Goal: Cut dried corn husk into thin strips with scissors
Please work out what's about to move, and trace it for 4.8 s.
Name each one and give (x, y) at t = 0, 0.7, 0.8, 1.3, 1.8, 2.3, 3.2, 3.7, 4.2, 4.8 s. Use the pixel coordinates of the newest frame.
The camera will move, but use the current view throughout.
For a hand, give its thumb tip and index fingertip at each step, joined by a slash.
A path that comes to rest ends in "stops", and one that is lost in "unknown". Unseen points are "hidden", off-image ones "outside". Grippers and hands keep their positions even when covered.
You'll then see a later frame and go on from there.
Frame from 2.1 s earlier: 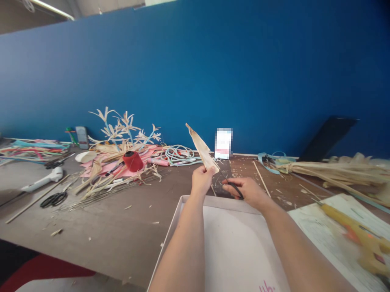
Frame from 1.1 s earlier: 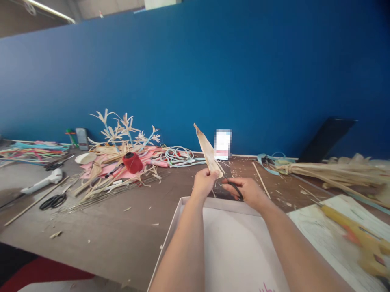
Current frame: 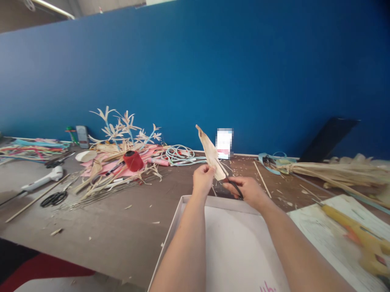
dried corn husk piece: (211, 153) (213, 155) (216, 155) (214, 155) (214, 154) (214, 155) (215, 155) (201, 151) (192, 157) (196, 157)
left hand: (215, 166)/(215, 171) (217, 167)/(217, 172) (218, 168)/(218, 174) (219, 168)/(218, 173) (218, 169)/(217, 174) (218, 168)/(217, 174) (219, 169)/(219, 174) (209, 165)/(209, 165) stops
right hand: (224, 185)/(221, 181) (225, 184)/(223, 186) (226, 184)/(225, 187) (226, 183)/(228, 189) (225, 183)/(229, 189) (225, 184)/(224, 186) (226, 184)/(225, 186) (228, 181)/(227, 180) (222, 183)/(221, 181) (222, 182)/(222, 181)

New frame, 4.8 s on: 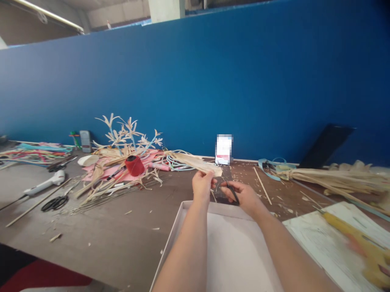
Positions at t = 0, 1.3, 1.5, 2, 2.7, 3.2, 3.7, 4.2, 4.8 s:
dried corn husk piece: (196, 163) (191, 156) (195, 155) (202, 152) (203, 153) (203, 154) (206, 154) (211, 155) (210, 157)
left hand: (214, 170)/(211, 171) (210, 169)/(209, 171) (210, 170)/(209, 170) (212, 171)/(213, 172) (212, 171)/(212, 173) (211, 172)/(213, 173) (214, 173)/(215, 175) stops

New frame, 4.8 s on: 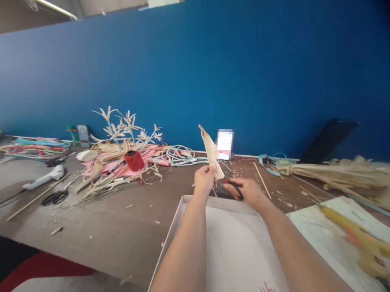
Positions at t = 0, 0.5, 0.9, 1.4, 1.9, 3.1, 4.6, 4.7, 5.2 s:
dried corn husk piece: (211, 152) (216, 151) (216, 152) (220, 150) (222, 150) (228, 153) (207, 146) stops

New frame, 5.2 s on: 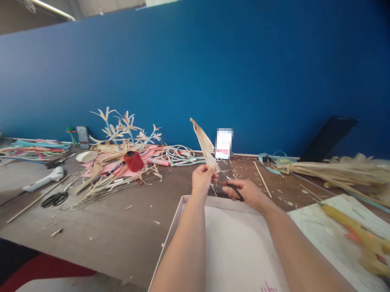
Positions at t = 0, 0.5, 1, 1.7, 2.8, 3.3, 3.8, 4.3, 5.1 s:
dried corn husk piece: (205, 146) (204, 146) (203, 147) (204, 149) (207, 151) (208, 152) (206, 152) (210, 153) (213, 153)

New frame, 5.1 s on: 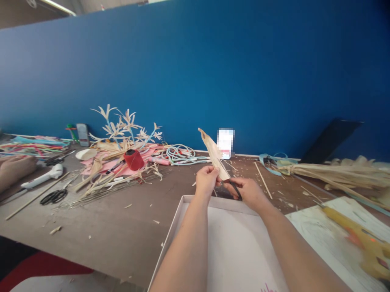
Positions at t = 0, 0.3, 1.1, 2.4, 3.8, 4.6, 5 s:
dried corn husk piece: (214, 153) (205, 152) (207, 151) (193, 150) (192, 150) (198, 146) (202, 146)
left hand: (219, 168)/(218, 171) (212, 166)/(212, 169) (214, 167)/(213, 168) (208, 163)/(206, 165) (211, 163)/(211, 167) (212, 164)/(212, 165) (213, 165)/(214, 165)

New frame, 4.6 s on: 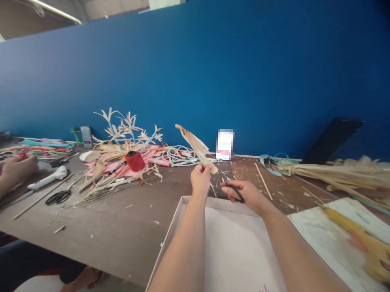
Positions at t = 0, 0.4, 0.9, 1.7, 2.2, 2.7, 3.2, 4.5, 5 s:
dried corn husk piece: (197, 147) (201, 147) (201, 147) (201, 147) (208, 149) (207, 149) (213, 150) stops
left hand: (211, 165)/(211, 166) (212, 165)/(213, 165) (212, 166)/(213, 164) (210, 166)/(212, 165) (215, 168)/(217, 168) (216, 168)/(218, 166) (220, 169)/(223, 171) (221, 169)/(219, 174) (220, 168)/(218, 174)

